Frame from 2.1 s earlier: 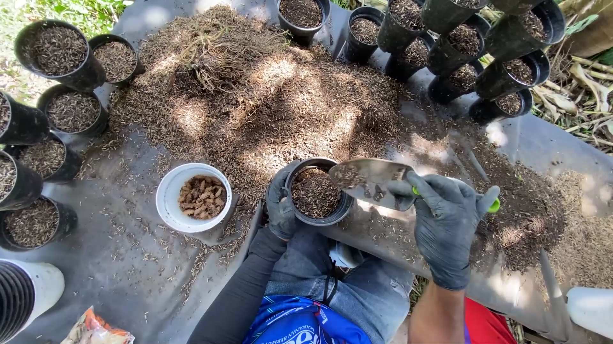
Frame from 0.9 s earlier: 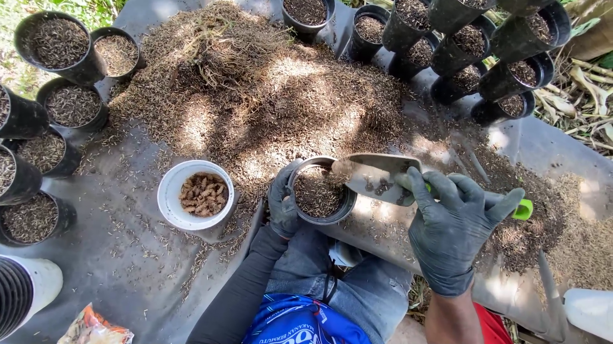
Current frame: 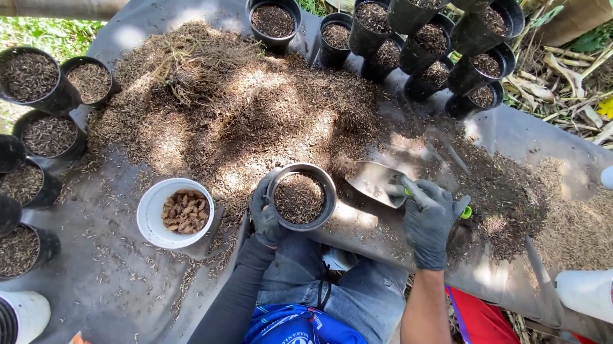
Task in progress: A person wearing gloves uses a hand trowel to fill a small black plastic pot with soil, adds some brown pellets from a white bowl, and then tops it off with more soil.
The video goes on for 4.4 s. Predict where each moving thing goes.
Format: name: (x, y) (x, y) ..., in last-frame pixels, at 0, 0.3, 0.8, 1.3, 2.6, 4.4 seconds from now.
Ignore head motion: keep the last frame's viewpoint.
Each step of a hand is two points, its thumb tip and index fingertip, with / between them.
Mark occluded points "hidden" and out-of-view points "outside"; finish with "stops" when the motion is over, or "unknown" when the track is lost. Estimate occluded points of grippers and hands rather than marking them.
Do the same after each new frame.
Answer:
metal hand trowel with gray and green handle: (402, 190) (403, 188) (376, 184) (388, 182) (398, 194) (416, 196)
right hand: (409, 196)/(408, 180) (402, 196)/(408, 177) (383, 181)/(371, 173) (403, 195)/(380, 169) (406, 202)/(409, 192) (493, 202)/(429, 194)

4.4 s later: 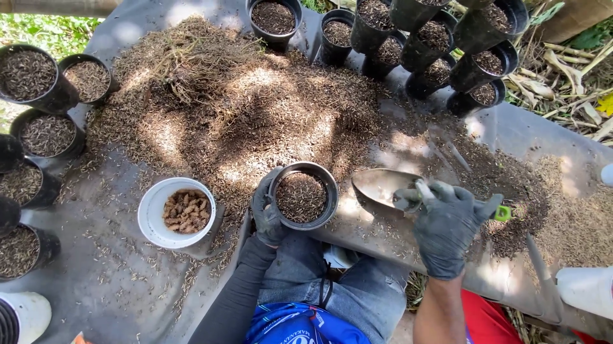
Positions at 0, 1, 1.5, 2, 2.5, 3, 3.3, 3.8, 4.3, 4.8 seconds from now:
metal hand trowel with gray and green handle: (420, 195) (390, 188) (424, 180) (399, 191) stops
left hand: (277, 206)/(280, 171) (272, 207)/(274, 173) (270, 207)/(272, 173) (322, 188)/(308, 159) (311, 185)/(304, 159) (291, 191)/(287, 164) (266, 199)/(260, 172) (236, 214)/(230, 185) (225, 220)/(220, 191) (230, 215)/(227, 190)
right hand: (498, 201)/(433, 193) (400, 188)/(390, 178) (429, 184)/(414, 172) (394, 205)/(407, 175) stops

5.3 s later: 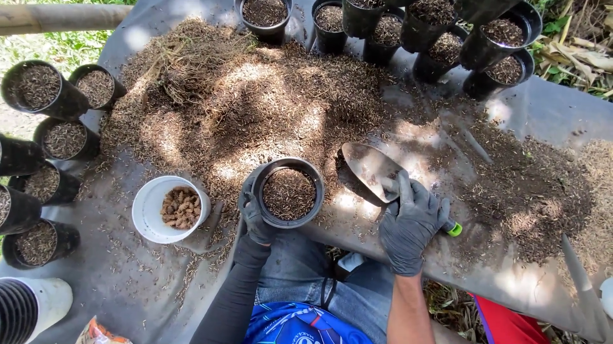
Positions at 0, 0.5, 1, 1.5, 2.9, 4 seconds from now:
metal hand trowel with gray and green handle: (398, 189) (397, 190) (427, 197) (408, 174) (371, 208) (410, 202)
right hand: (395, 206)/(403, 172) (400, 204)/(413, 173) (467, 228)/(490, 211) (459, 186)/(483, 184) (381, 214)/(409, 200) (427, 197)/(445, 199)

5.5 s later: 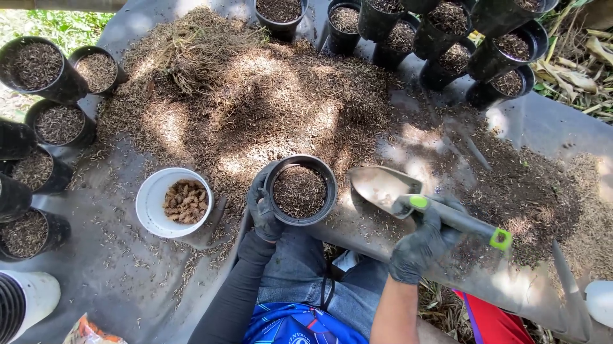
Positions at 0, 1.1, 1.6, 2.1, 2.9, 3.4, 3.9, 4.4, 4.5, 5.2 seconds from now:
metal hand trowel with gray and green handle: (418, 203) (414, 209) (423, 208) (409, 203) (378, 206) (427, 207) (412, 196) (423, 211) (422, 213) (416, 208)
left hand: (265, 197)/(270, 168) (273, 194)/(272, 170) (268, 193)/(269, 173) (265, 172)/(275, 160) (273, 192)/(271, 172) (273, 198)/(269, 173) (259, 175)/(272, 164) (273, 192)/(270, 171) (268, 196)/(269, 173) (270, 197)/(269, 174)
right hand: (431, 202)/(453, 201) (421, 222)/(446, 216) (435, 219)/(457, 211) (422, 196)/(433, 194) (389, 208)/(414, 200) (443, 215)/(462, 213) (425, 195)/(436, 189) (442, 219)/(451, 202) (442, 220)/(454, 203) (430, 217)/(444, 209)

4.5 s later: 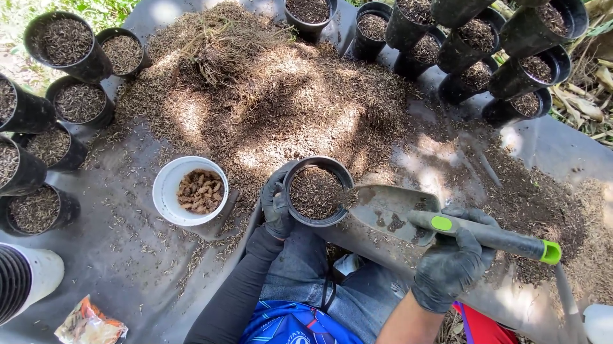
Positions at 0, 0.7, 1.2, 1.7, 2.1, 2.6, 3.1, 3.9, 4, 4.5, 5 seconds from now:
metal hand trowel with gray and green handle: (442, 223) (437, 218) (420, 206) (440, 218) (425, 216) (444, 224) (414, 211) (440, 218) (436, 218) (419, 208) (466, 221)
left hand: (285, 193)/(287, 170) (288, 194)/(288, 171) (279, 184)/(288, 166) (290, 191)/(290, 170) (290, 192)/(290, 168) (290, 194)/(288, 170) (283, 172)/(293, 163) (289, 190)/(291, 168) (288, 196)/(289, 169) (285, 205)/(289, 170) (289, 191)/(288, 170)
right hand: (463, 231)/(474, 216) (452, 227)/(466, 221) (438, 206)/(452, 208) (460, 227)/(478, 219) (444, 230)/(462, 217) (458, 235)/(482, 231) (431, 209)/(445, 206) (459, 225)/(474, 211) (454, 224)/(469, 209) (438, 217)/(457, 203) (485, 235)/(501, 227)

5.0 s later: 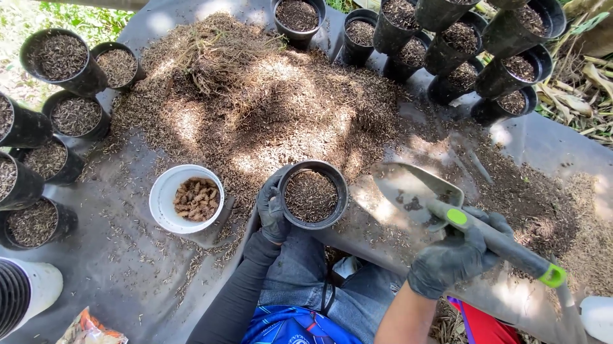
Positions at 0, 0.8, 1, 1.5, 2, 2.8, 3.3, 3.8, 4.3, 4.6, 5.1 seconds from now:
metal hand trowel with gray and green handle: (456, 217) (413, 204) (413, 204) (413, 204) (413, 204) (413, 204) (413, 204) (413, 204) hidden hidden hidden
small black plastic pot with soil: (312, 194) (314, 195) (314, 198) (316, 200) (316, 197) (316, 198) (289, 163) outside outside outside outside
left hand: (284, 195)/(283, 174) (279, 195)/(284, 166) (276, 204)/(273, 164) (273, 202)/(268, 173) (297, 205)/(282, 180) (302, 206)/(287, 178) (255, 185)/(237, 133) outside outside outside outside
right hand: (475, 229)/(490, 221) (440, 240)/(418, 222) (425, 236)/(426, 210) (359, 221)/(372, 187) (340, 211)/(346, 185) (339, 214)/(341, 189) (340, 170)/(340, 132) outside outside outside outside

